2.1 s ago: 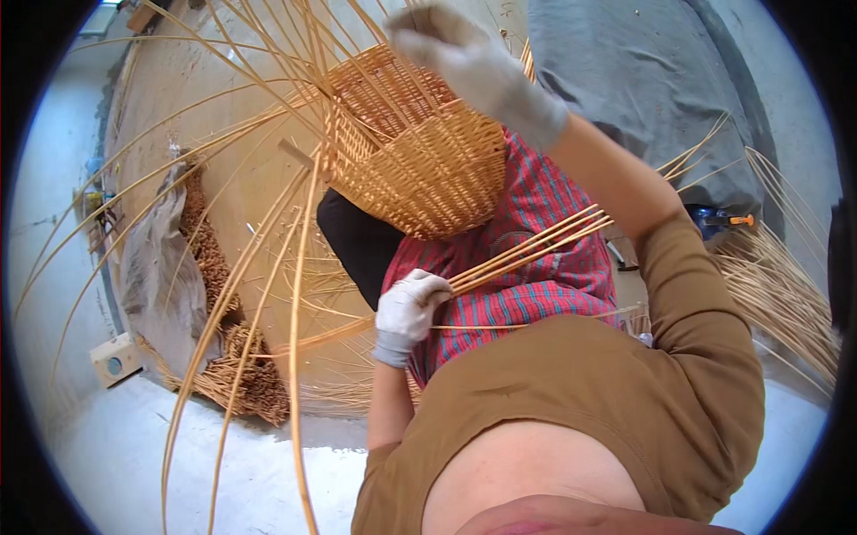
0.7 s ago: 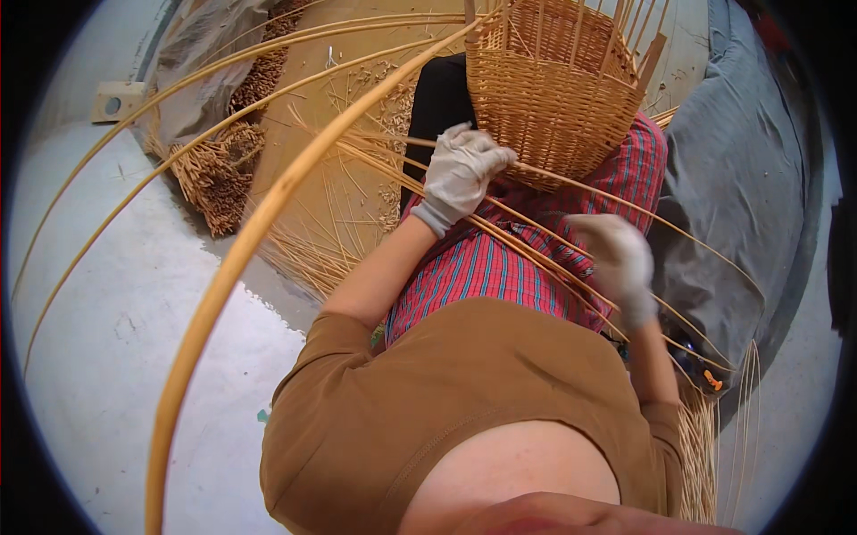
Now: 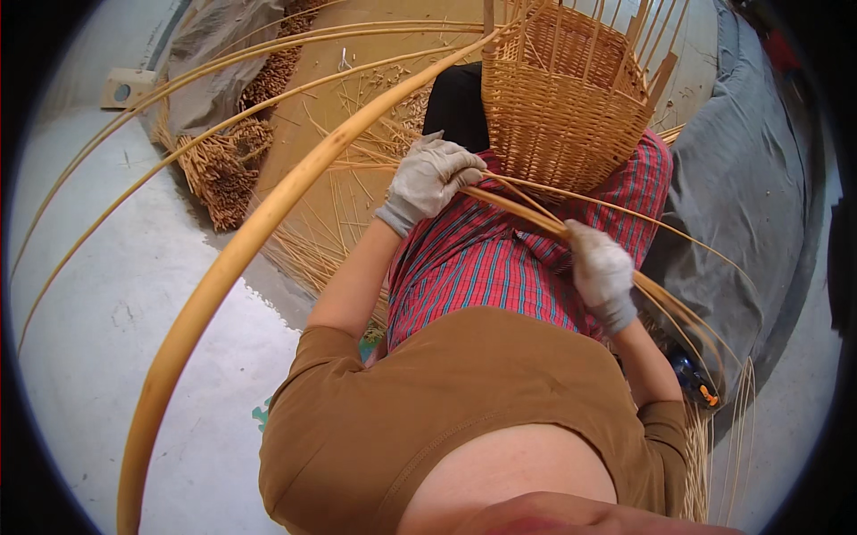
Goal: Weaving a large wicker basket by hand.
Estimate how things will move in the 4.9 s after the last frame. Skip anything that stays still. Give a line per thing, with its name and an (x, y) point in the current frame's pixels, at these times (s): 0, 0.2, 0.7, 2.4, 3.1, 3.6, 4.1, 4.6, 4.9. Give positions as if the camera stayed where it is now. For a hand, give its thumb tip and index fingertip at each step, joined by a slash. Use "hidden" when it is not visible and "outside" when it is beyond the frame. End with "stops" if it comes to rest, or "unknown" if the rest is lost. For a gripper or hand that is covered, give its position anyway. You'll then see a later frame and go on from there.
woven wicker basket: (565, 100) (565, 100) (565, 100) (580, 82) (585, 88) (572, 125) (569, 94) stops
long thin willow rod: (616, 209) (592, 171) (738, 239) (719, 145) (566, 97) (612, 117) (649, 136) (746, 192) (743, 188)
left hand: (476, 174)/(478, 167) (461, 148)/(459, 142) (576, 171)/(596, 164) (632, 111)/(635, 58) (603, 84)/(599, 56) (730, 47)/(717, 46) (521, 150)/(523, 147) (543, 133)/(541, 131) (504, 86)/(507, 93)
right hand: (579, 243)/(573, 226) (680, 231)/(677, 212) (651, 189)/(657, 172) (696, 126)/(690, 113) (669, 85)/(665, 65) (629, 79)/(651, 84) (609, 146)/(616, 139) (664, 152)/(669, 147) (722, 162)/(727, 165)

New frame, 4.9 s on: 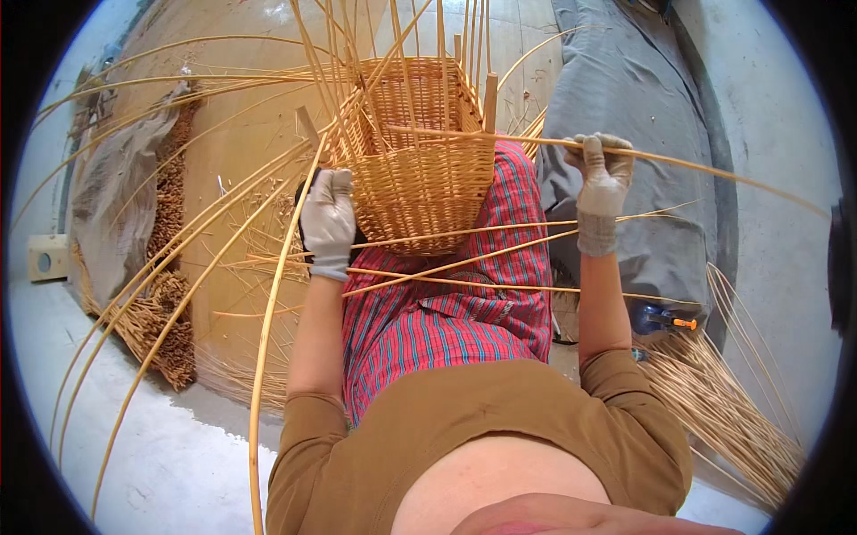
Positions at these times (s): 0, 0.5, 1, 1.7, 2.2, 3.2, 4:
long thin willow rod: (616, 151) (576, 59) (610, 117) (556, 123) stops
long thin willow rod: (469, 231) (469, 231) (469, 231) (431, 271) (438, 234) (600, 124) (430, 64)
left hand: (354, 178)/(360, 181) (438, 139)/(432, 146) (447, 129)/(437, 149) (437, 244)/(436, 233) (314, 269)/(311, 261) (393, 168)/(360, 122) (404, 130)/(406, 142)
right hand: (584, 140)/(591, 139) (536, 65)/(540, 57) (561, 114)/(547, 107) (449, 275)/(446, 255) (500, 230)/(506, 223) (523, 132)/(526, 129) (438, 76)/(462, 34)

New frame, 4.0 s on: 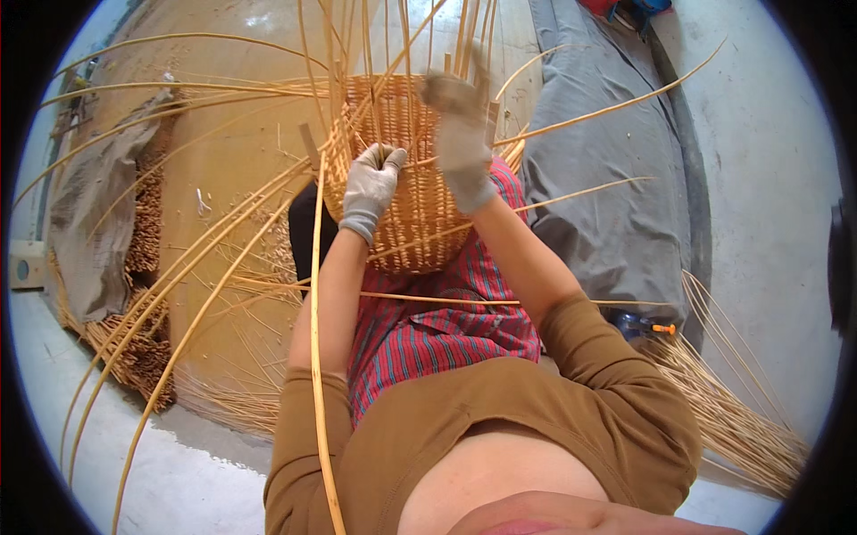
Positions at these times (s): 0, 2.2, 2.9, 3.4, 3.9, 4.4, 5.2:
woven wicker basket: (408, 174) (418, 154) (397, 161) (408, 175) (408, 175) (409, 166) (402, 169)
long thin willow rod: (449, 87) (346, 174) hidden hidden hidden hidden hidden
long thin willow rod: (455, 301) (455, 301) (455, 301) (421, 272) (557, 182) (519, 214) (571, 173)
left hand: (402, 148)/(403, 160) (507, 156)/(485, 107) (548, 141)/(539, 99) (362, 272)/(359, 253) (333, 208)/(330, 204) (316, 179)/(305, 178) (357, 158)/(350, 149)
right hand: (449, 99)/(473, 58) (438, 171)/(450, 136) (445, 128)/(469, 113) (434, 285)/(430, 270) (484, 183)/(488, 175) (451, 193)/(461, 195) (444, 169)/(454, 165)

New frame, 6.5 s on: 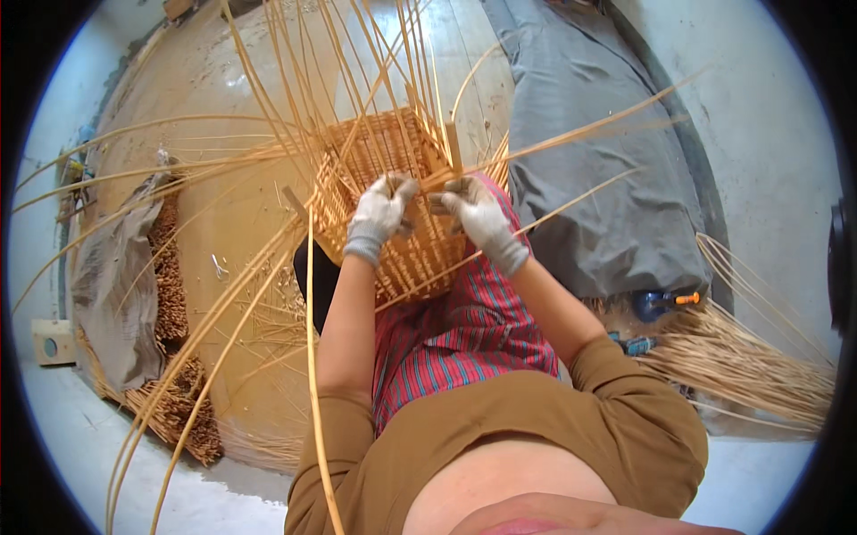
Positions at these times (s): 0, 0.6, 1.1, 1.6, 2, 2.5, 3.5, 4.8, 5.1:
woven wicker basket: (391, 201) (401, 198) (397, 193) (397, 193) (397, 193) (398, 180) (387, 188) (400, 197) (392, 192)
long thin willow rod: (549, 144) (561, 123) (546, 125) stops
long thin willow rod: (462, 263) (462, 263) (489, 255) (482, 234) (465, 401) (441, 445) outside (449, 362) (430, 349)
left hand: (408, 180)/(404, 180) (406, 159)/(398, 160) (411, 247)/(405, 228) (366, 272)/(376, 258) (266, 277)/(263, 260) (298, 246)/(302, 241) (306, 254)/(304, 260) (325, 230)/(314, 220) (341, 223)/(319, 199)
right hand: (444, 188)/(447, 176) (504, 141)/(500, 138) (440, 269)/(440, 264) (445, 233)/(425, 240) (347, 377)/(315, 364) (321, 238)/(340, 222) (325, 239)/(343, 227) (323, 299)/(319, 290) (362, 323)/(359, 308)

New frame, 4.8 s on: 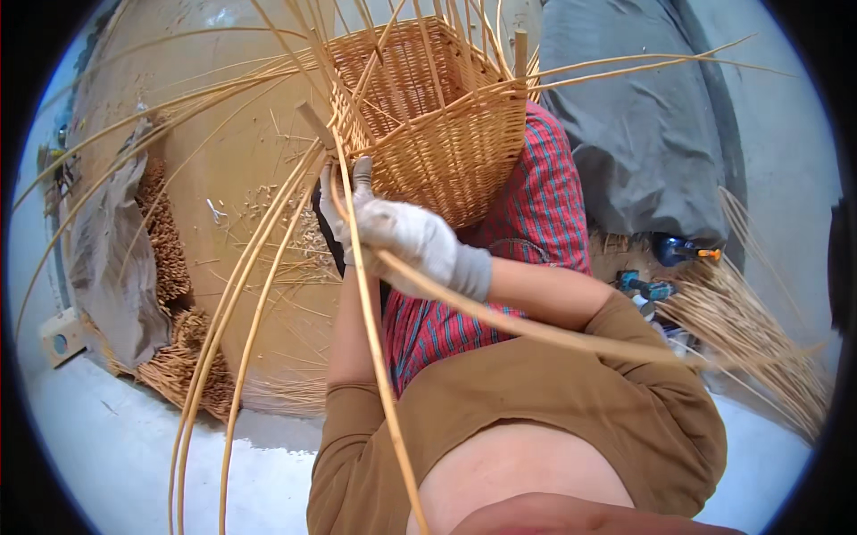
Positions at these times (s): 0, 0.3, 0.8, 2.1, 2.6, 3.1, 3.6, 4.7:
long thin willow rod: (509, 322) (507, 314) (515, 307) (290, 47) (370, 49) (585, 78) (489, 78) (491, 14)
left hand: (340, 164)/(325, 154) (363, 157)/(334, 131) (362, 184)/(363, 145) (377, 147)/(346, 130) (375, 146)/(341, 128) (350, 166)/(326, 161) (410, 115)/(413, 121) (475, 82)/(470, 89)
right hand: (354, 255)/(348, 245) (403, 278)/(400, 263) (392, 230)/(407, 234) (324, 77)/(299, 41) (384, 79)/(381, 68) (499, 91)/(511, 81) (473, 68)/(475, 36) (501, 7)/outside

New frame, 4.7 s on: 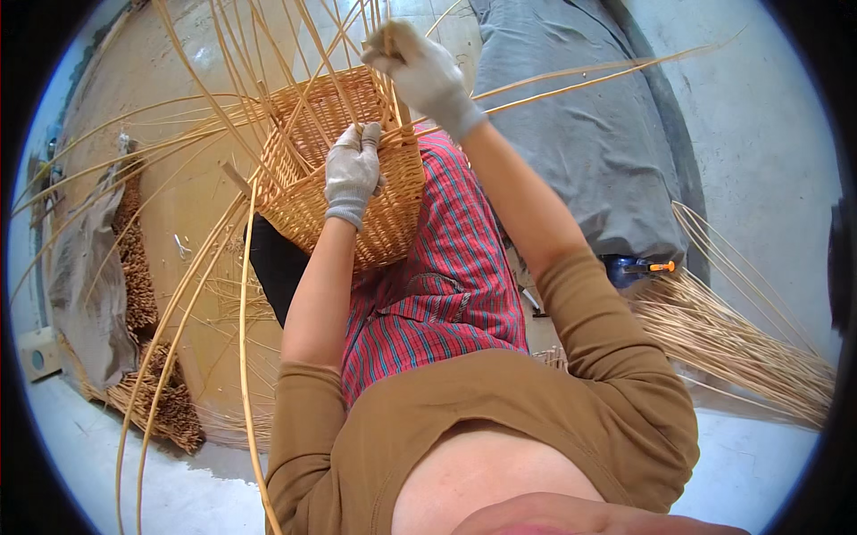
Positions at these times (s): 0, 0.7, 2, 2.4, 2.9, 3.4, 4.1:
left hand: (384, 125)/(383, 132) (288, 216)/(264, 199) (268, 235)/(253, 218) (252, 191)/(266, 173) (290, 212)/(280, 205) (307, 158)/(309, 169) (289, 154)/(274, 142)
right hand: (396, 53)/(404, 44) (243, 129)/(307, 98) (288, 147)/(282, 176) (277, 145)/(269, 175) (356, 156)/(346, 156) (297, 107)/(273, 75) (415, 113)/(424, 108)

